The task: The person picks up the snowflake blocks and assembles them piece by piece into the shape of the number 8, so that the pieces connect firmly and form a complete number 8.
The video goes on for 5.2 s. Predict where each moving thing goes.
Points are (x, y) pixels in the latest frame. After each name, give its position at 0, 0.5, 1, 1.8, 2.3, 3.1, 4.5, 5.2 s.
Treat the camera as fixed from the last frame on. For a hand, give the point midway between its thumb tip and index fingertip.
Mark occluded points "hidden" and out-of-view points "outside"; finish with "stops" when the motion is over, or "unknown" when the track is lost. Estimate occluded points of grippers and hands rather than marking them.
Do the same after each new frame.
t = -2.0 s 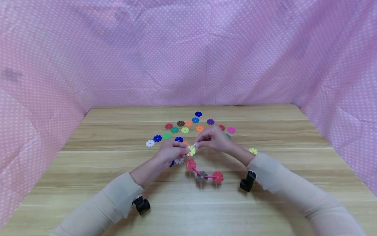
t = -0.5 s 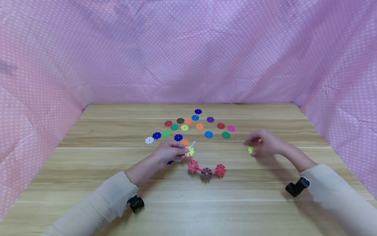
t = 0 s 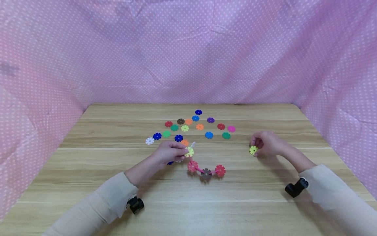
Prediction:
multicolored snowflake block chain: (193, 167) (193, 167) (193, 166) (193, 166) (192, 167) (205, 174) (198, 177) (198, 177)
yellow snowflake block: (253, 150) (236, 148) (215, 141) (200, 140) (200, 141) (197, 148) (189, 151) (189, 152)
right hand: (254, 153) (236, 148) (214, 140) (199, 139) (199, 141) (199, 147) (208, 135) (204, 140)

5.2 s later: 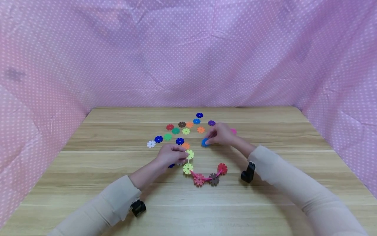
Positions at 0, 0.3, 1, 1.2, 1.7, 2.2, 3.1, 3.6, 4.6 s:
multicolored snowflake block chain: (199, 180) (199, 179) (199, 183) (199, 183) (209, 182) stops
light blue snowflake block: (205, 142) (200, 147) (195, 150) (196, 150) (197, 152) stops
green snowflake block: (228, 138) (228, 138) (228, 138) (228, 138) (228, 138) (228, 138) (227, 138) (225, 138) (206, 148)
right hand: (204, 143) (199, 147) (194, 150) (195, 151) (195, 152) (195, 154) (228, 139) (225, 139) (204, 147)

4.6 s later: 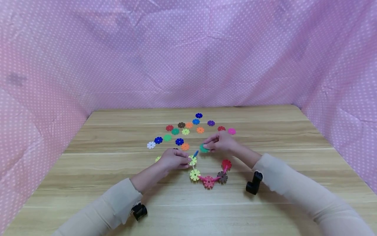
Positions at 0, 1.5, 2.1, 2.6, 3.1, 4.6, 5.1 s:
multicolored snowflake block chain: (209, 183) (226, 179) (226, 180) (221, 182) (215, 180) stops
yellow snowflake block: (193, 161) (200, 167) (200, 171) (195, 171) (189, 170) stops
light blue snowflake block: (196, 154) (200, 160) (200, 164) (195, 164) (189, 163) stops
green snowflake block: (204, 148) (199, 154) (199, 158) (195, 157) (189, 155) stops
red snowflake block: (221, 128) (221, 128) (221, 128) (221, 128) (221, 128) (204, 144) (196, 150)
left hand: (189, 161) (195, 169) (194, 158) (192, 158) (186, 157) stops
right hand: (203, 147) (196, 151) (197, 153) (195, 152) (213, 133) (203, 145) (196, 151)

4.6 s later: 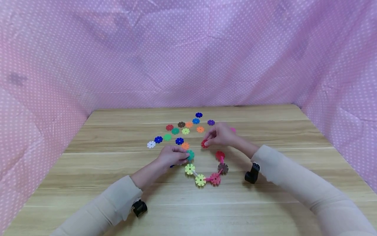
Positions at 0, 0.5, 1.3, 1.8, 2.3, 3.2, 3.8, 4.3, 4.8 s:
red snowflake block: (204, 144) (196, 150) (195, 150) stops
pink snowflake block: (233, 130) (233, 130) (233, 130) (233, 130) (233, 130) (233, 130) (231, 131) (229, 134) (218, 142)
right hand: (203, 144) (196, 150) (195, 151) (195, 151) (194, 155) (227, 131) (230, 132) (228, 135) (215, 145)

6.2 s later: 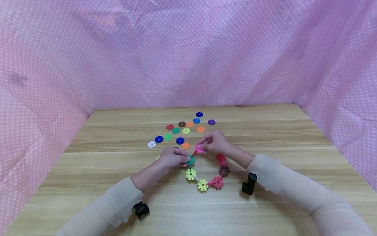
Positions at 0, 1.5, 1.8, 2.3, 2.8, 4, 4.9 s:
multicolored snowflake block chain: (218, 183) (223, 181) (222, 181) (210, 185) (204, 184) (203, 183) (207, 181)
yellow snowflake block: (191, 174) (195, 178) (195, 182) (182, 186) (176, 186) (176, 187) (181, 187)
light blue snowflake block: (191, 167) (194, 171) (192, 176) (179, 179) (173, 179) (172, 180) (177, 180)
green snowflake block: (191, 160) (192, 164) (189, 169) (177, 172) (170, 172) (169, 174) (173, 174)
red snowflake block: (194, 153) (195, 157) (191, 162) (179, 164) (173, 164) (171, 165) (175, 166)
pink snowflake block: (200, 149) (198, 151) (194, 156) (183, 159) (176, 158) stops
left hand: (189, 160) (189, 163) (183, 165) (181, 155) (172, 157) (170, 159) (174, 159)
right hand: (197, 148) (196, 150) (194, 154) (183, 156) (180, 158) stops

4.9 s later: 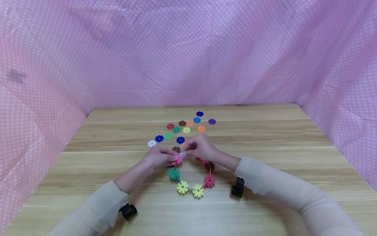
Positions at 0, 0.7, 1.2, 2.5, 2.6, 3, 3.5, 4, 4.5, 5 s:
multicolored snowflake block chain: (209, 181) (213, 178) (214, 179) (211, 176) (210, 176) (211, 175) (210, 178) (214, 176) stops
yellow snowflake block: (183, 187) (188, 189) (189, 190) (185, 186) (185, 186) (185, 186) (183, 188) (189, 185) (191, 187) (191, 187)
light blue snowflake block: (178, 180) (182, 183) (184, 185) (180, 180) (180, 180) (180, 180) (179, 181) (184, 179) (185, 181) (186, 182)
left hand: (176, 158) (175, 161) (176, 163) (174, 158) (174, 158) (176, 157) (177, 158) (178, 156) (179, 150) (190, 149)
right hand: (181, 155) (188, 149) (185, 147) (189, 145) (189, 146) (189, 148) (189, 151) (189, 147) (189, 147) (192, 146)

